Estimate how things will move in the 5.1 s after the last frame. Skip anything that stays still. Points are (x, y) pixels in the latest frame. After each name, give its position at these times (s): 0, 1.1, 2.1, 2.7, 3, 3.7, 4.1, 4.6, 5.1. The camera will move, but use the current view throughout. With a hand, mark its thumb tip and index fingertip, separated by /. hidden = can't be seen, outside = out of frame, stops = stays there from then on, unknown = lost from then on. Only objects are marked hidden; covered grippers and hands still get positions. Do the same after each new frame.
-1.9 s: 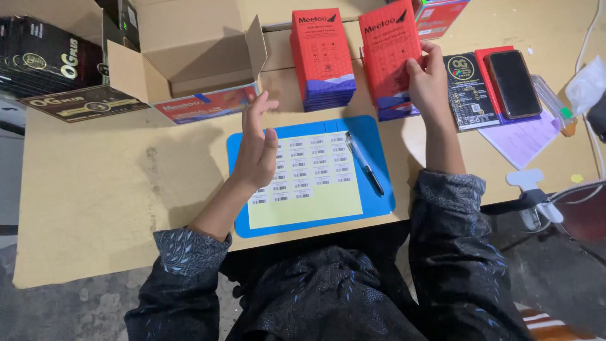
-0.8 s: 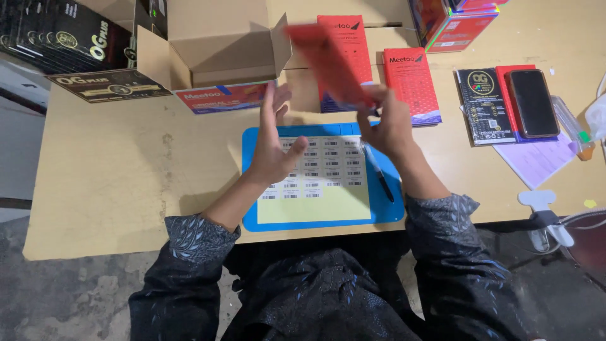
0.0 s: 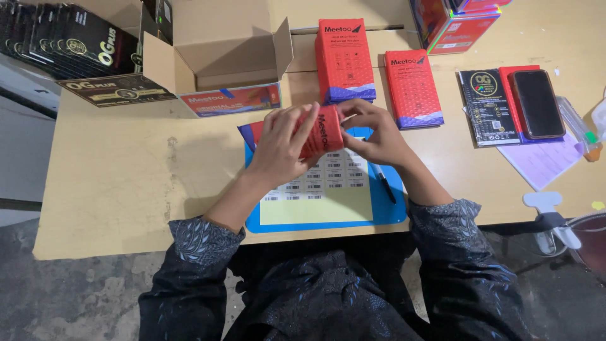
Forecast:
red Meetoo pouch: (298, 134) (282, 136) stops
phone display panel with orange flex cable: hidden (319, 108) (331, 91) (322, 100) (325, 95) (333, 88) (326, 93) (355, 68) (371, 55)
left hand: (322, 149)/(322, 108) (302, 131)/(309, 129) (317, 150)/(322, 168) (328, 151)/(328, 144) (335, 148)/(334, 139) (321, 145)/(327, 164) (330, 150)/(329, 151) (331, 152)/(339, 142) (344, 188)/(351, 178)
right hand: (334, 133)/(334, 133) (335, 134)/(332, 126) (344, 121)/(335, 113) (332, 126)/(326, 123) (330, 124)/(325, 117) (341, 122)/(334, 113) (332, 127)/(326, 116) (365, 100)/(355, 89) (382, 86)/(372, 84)

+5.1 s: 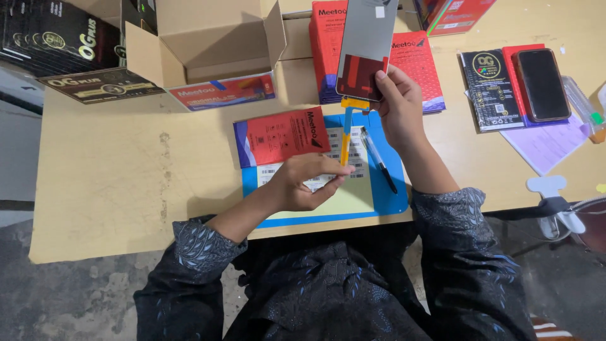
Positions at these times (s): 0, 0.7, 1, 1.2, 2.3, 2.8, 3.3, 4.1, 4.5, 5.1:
phone display panel with orange flex cable: (366, 40) (322, 79) (307, 101) (305, 121) (320, 98) (302, 71) (318, 84) (314, 98) (327, 132) (319, 126)
clear printed protective film: hidden hidden hidden hidden (322, 99) (318, 134) (329, 123) (318, 105) (327, 119) (319, 121)
left hand: (342, 182)/(348, 173) (317, 141)/(330, 136) (313, 138)/(324, 134) (302, 136)/(311, 133) (303, 128)/(297, 107) (288, 111)/(275, 88) (309, 140)/(294, 104) (303, 127)/(296, 82) (297, 130)/(308, 123) (281, 99)/(302, 109)
right hand: (379, 74)/(368, 71) (336, 105)/(327, 100) (329, 117)/(319, 124) (330, 118)/(312, 138) (342, 99)/(347, 95) (367, 145)/(367, 138) (386, 93)/(395, 90) (377, 103)/(384, 96) (380, 92)/(379, 99) (372, 114)/(374, 112)

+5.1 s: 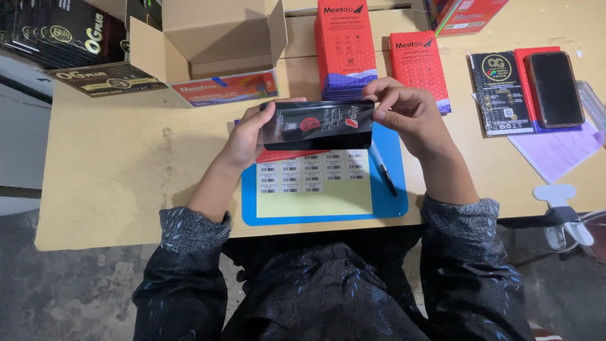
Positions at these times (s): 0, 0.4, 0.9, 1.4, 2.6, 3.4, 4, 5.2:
phone display panel with orange flex cable: (317, 127) (316, 102) (319, 98) (316, 94) (323, 104) (323, 95) (332, 98) (313, 95)
clear printed protective film: (318, 121) (319, 111) (324, 123) (317, 125) (324, 107) (324, 96) (332, 100) hidden
left hand: (280, 98)/(301, 109) (286, 99)/(306, 104) (293, 133)/(291, 81) (288, 130)/(289, 84) (281, 104)/(301, 102) (289, 114)/(300, 97) (283, 115)/(303, 99) (287, 130)/(296, 114)
right hand: (373, 116)/(375, 114) (377, 110)/(380, 105) (379, 116)/(385, 114) (373, 142)/(378, 133) (387, 87)/(387, 90) (324, 120)/(316, 108) (416, 65)/(402, 47) (325, 141)/(318, 119)

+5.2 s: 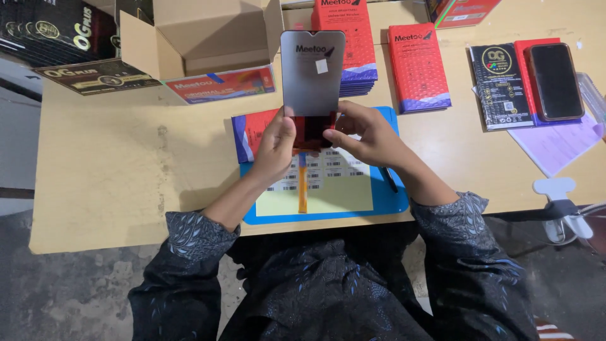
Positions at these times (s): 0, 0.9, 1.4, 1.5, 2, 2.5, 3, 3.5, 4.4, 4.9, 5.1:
phone display panel with orange flex cable: (312, 89) (326, 81) (335, 68) (346, 62) (393, 42) (373, 53) (335, 83) (293, 97) (298, 99) (304, 93) (315, 98)
white barcode sticker: (313, 185) (313, 185) (313, 185) (313, 185) (313, 185) (313, 185) (313, 185) (313, 185) (313, 183) (317, 200) (348, 149)
left hand: (286, 125)/(295, 109) (320, 143)/(339, 149) (324, 138)/(330, 147) (323, 138)/(335, 145) (343, 172)/(349, 150) (344, 204)/(351, 180) (291, 133)/(301, 101) (275, 113)/(284, 112) (279, 115)/(282, 125) (280, 124)/(290, 121) (288, 127)/(300, 126)
right hand: (326, 136)/(318, 114) (343, 109)/(334, 100) (340, 110)/(336, 88) (351, 103)/(348, 81) (405, 71)/(395, 58) (388, 82)/(379, 67) (345, 123)/(337, 110) (319, 189)/(326, 185) (317, 186)/(325, 180) (325, 201)/(330, 199) (355, 145)/(358, 144)

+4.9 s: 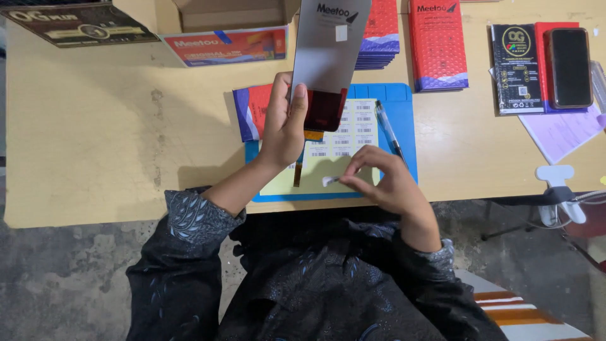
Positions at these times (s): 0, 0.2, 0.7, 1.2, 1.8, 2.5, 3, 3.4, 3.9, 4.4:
phone display panel with orange flex cable: (328, 62) (339, 68) (350, 78) (349, 80) (370, 97) (332, 148) (324, 153) (325, 155) stops
white barcode sticker: (330, 180) (371, 127) (347, 78) (351, 72) (372, 92) (333, 140) (326, 149) (326, 152) stops
black and clear pen: (390, 134) (390, 134) (390, 134) (390, 134) (390, 134) (404, 132) (395, 171) (390, 177) stops
left hand: (299, 95)/(308, 92) (307, 100)/(318, 99) (319, 103)/(331, 103) (314, 106)/(326, 107) (335, 120)/(343, 115) (343, 176)/(326, 144) (339, 183)/(324, 154) stops
right hand: (339, 181)/(344, 179) (378, 123)/(382, 122) (352, 79)/(366, 76) (369, 74)/(388, 24) (373, 98)/(387, 57) (398, 160)/(404, 141) (343, 152)/(361, 156) (352, 146)/(360, 165) (355, 148)/(363, 169) (357, 147)/(363, 170)

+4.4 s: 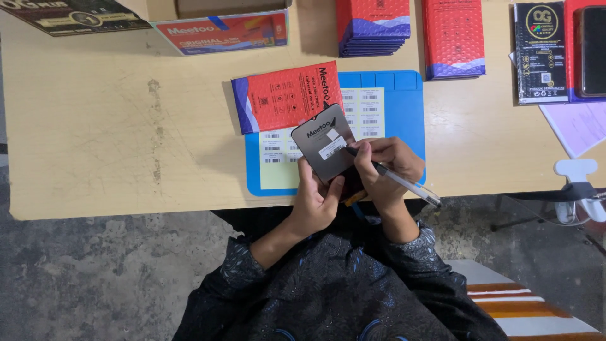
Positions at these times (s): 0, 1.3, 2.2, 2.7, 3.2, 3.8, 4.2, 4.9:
red Meetoo pouch: (287, 97) (287, 97) (302, 102) (304, 83) (305, 70) (323, 98) (317, 104) (459, 20)
phone display panel with orange flex cable: (330, 152) (330, 156) (422, 42) (424, 2) (349, 36) hidden hidden hidden
white barcode sticker: (332, 149) (330, 150) (444, 30) outside hidden hidden hidden hidden
black and clear pen: (398, 178) (430, 158) (488, 208) stops
left hand: (343, 178)/(328, 149) (340, 187)/(327, 163) (340, 111)/(327, 46) (329, 100)/(315, 52) (330, 93)/(303, 19) (304, 74)/(311, 36) (319, 87)/(328, 53) (327, 123)/(321, 90)
right hand: (363, 141)/(369, 166) (402, 135)/(419, 149) outside outside (362, 73)/(357, 25) (336, 138)/(384, 22) (318, 122)/(315, 53) (456, 14)/(480, 26)

